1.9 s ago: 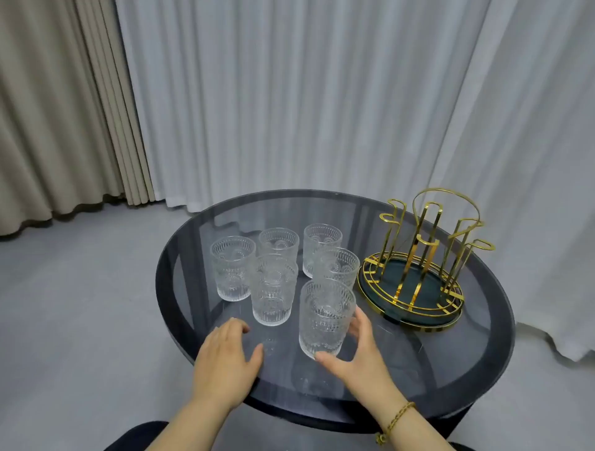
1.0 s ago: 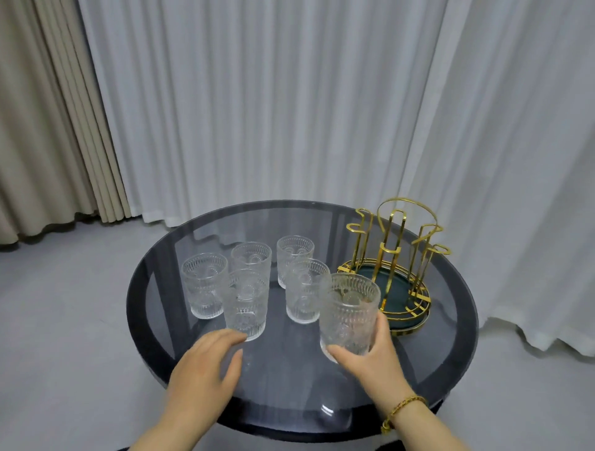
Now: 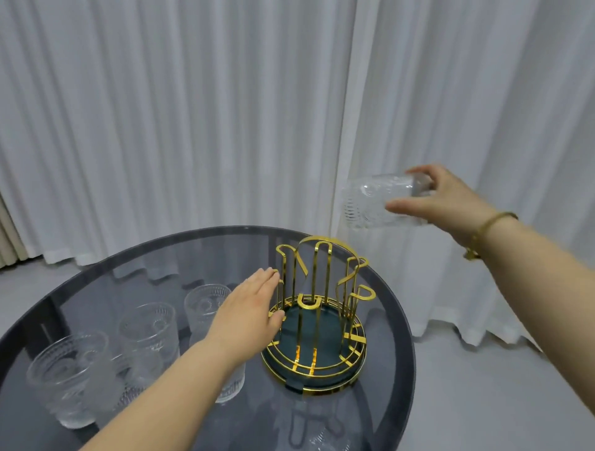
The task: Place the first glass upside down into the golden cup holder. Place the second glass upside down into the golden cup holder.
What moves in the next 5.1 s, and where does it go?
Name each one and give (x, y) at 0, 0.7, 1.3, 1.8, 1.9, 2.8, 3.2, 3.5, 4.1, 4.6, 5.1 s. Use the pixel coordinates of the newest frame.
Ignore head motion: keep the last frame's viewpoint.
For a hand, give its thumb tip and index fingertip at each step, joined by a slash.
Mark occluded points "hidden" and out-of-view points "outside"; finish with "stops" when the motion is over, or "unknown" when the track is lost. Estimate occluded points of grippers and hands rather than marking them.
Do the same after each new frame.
clear ribbed glass: (386, 201) (289, 248) (286, 269) stops
clear ribbed glass: (228, 377) (228, 377) (228, 377) (228, 377) (228, 377) (228, 377) (213, 360) (213, 371) (382, 291) (389, 216) (346, 212)
left hand: (287, 302)/(280, 260) (284, 303)/(281, 260) (272, 299)/(281, 261) (274, 303)/(280, 260) (269, 311)/(273, 265) outside/(189, 432) outside/(190, 433) outside/(190, 435) (281, 334)/(279, 285) (301, 301)/(289, 261) (293, 307)/(290, 261)
right hand: (381, 202)/(399, 170) (282, 250)/(277, 213) (276, 271)/(271, 237) (270, 259)/(270, 225) (270, 248)/(271, 217) (210, 406)/(257, 339) (193, 389)/(246, 326) (194, 403)/(236, 346) (359, 333)/(388, 260) (383, 233)/(408, 201) (340, 214)/(354, 180)

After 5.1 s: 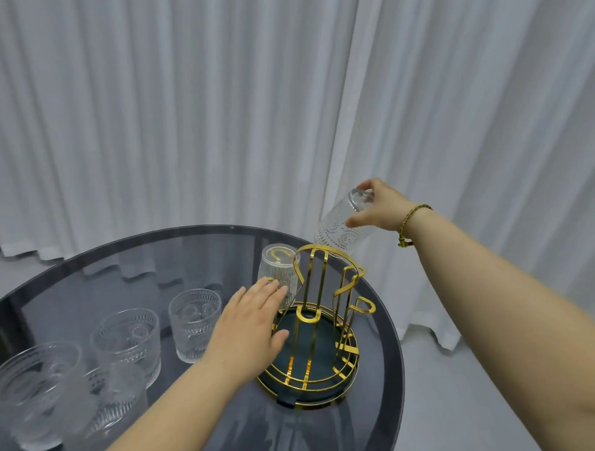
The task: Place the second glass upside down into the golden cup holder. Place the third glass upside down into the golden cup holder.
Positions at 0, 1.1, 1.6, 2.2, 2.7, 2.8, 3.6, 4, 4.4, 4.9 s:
clear ribbed glass: (347, 221) (317, 271) stops
clear ribbed glass: (104, 409) (104, 409) (104, 409) (104, 409) (104, 409) (115, 417) (238, 401) (411, 324) (427, 265) (388, 246)
left hand: (291, 319)/(288, 271) (290, 322)/(289, 270) (288, 322)/(288, 272) outside outside outside outside/(144, 411) (315, 337)/(312, 280) (338, 347)/(337, 292) (322, 387)/(322, 323)
right hand: (341, 223)/(355, 188) (308, 271)/(308, 238) (320, 259)/(323, 228) (239, 335)/(237, 330) outside/(159, 384) outside/(156, 373) outside/(243, 382) (403, 349)/(425, 302) (423, 271)/(453, 244) (380, 242)/(385, 203)

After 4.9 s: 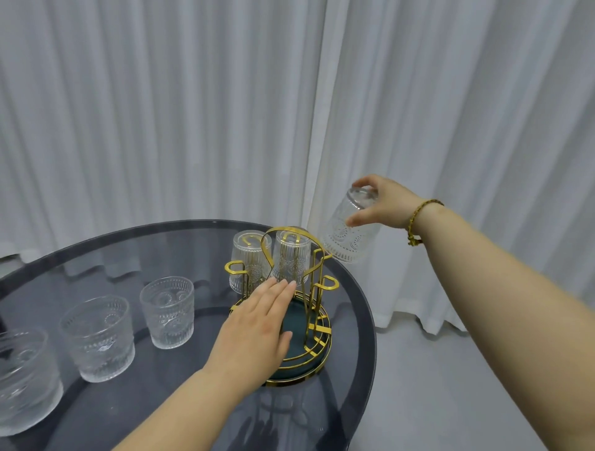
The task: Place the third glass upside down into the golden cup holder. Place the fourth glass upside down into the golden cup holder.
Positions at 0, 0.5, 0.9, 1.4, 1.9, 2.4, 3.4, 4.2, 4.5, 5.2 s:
clear ribbed glass: (351, 225) (326, 264) (324, 273) (324, 266) stops
clear ribbed glass: (168, 312) (168, 312) (168, 312) (168, 312) (168, 312) (170, 312) (169, 325) (398, 277) (363, 272) (326, 307)
left hand: (288, 361)/(287, 300) (284, 347)/(284, 294) (284, 354)/(285, 297) (281, 355)/(284, 291) (132, 445)/(128, 422) (123, 426)/(117, 387) (122, 426)/(118, 389) (298, 326)/(290, 275) (291, 329)/(290, 279) (272, 323)/(288, 279)
right hand: (342, 221)/(349, 184) (317, 264)/(315, 227) (310, 273)/(307, 239) (330, 257)/(337, 226) (198, 392)/(195, 362) (143, 351)/(198, 298) (142, 363)/(184, 305) (404, 288)/(425, 249) (355, 268)/(358, 217) (313, 306)/(316, 259)

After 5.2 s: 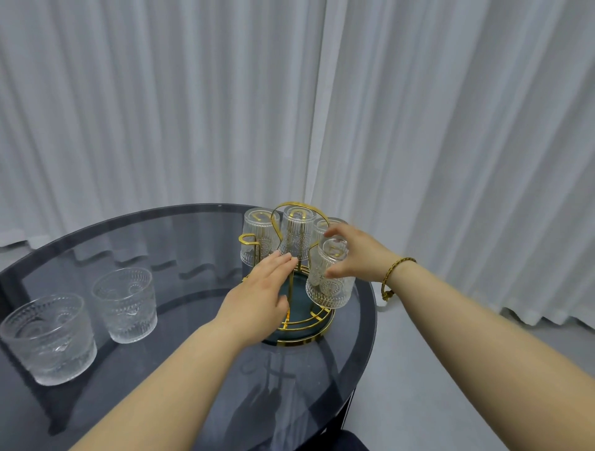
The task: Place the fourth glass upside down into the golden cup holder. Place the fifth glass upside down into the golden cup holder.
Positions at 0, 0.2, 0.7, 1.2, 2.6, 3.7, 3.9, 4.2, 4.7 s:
clear ribbed glass: (125, 305) (125, 305) (125, 305) (125, 305) (171, 297) (280, 263) (279, 274) (276, 278) (277, 282)
left hand: (283, 286)/(297, 247) (282, 286)/(297, 246) (281, 290)/(297, 246) (188, 361)/(193, 324) (119, 398)/(117, 363) (236, 255)/(255, 229) (236, 257)/(255, 230) (236, 259)/(255, 230) (241, 256)/(250, 226)
right hand: (319, 272)/(321, 231) (317, 273)/(329, 232) (316, 269)/(320, 238) (260, 275)/(257, 263) (154, 331)/(185, 283) (268, 260)/(271, 209) (266, 274)/(273, 229) (264, 277)/(268, 232) (264, 278)/(265, 231)

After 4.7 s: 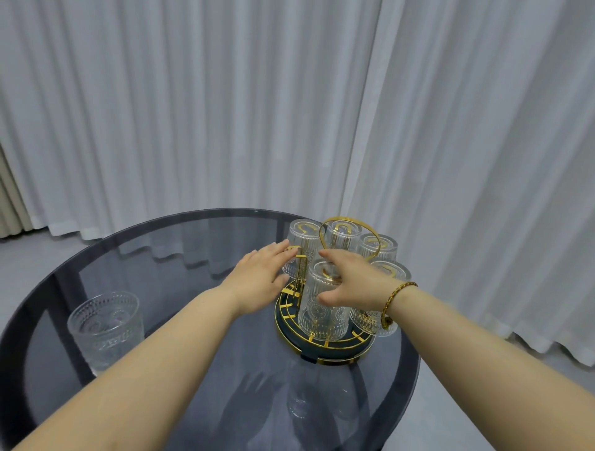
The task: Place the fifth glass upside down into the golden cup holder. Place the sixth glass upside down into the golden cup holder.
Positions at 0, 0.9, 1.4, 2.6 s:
clear ribbed glass: (108, 330) (108, 330) (113, 333) (291, 228)
left hand: (288, 269)/(298, 239) (89, 407)/(65, 372) (87, 406)/(63, 371) (223, 367)/(214, 337)
right hand: (313, 295)/(313, 246) (101, 381)/(151, 319) (83, 369)/(128, 320) (285, 230)/(281, 184)

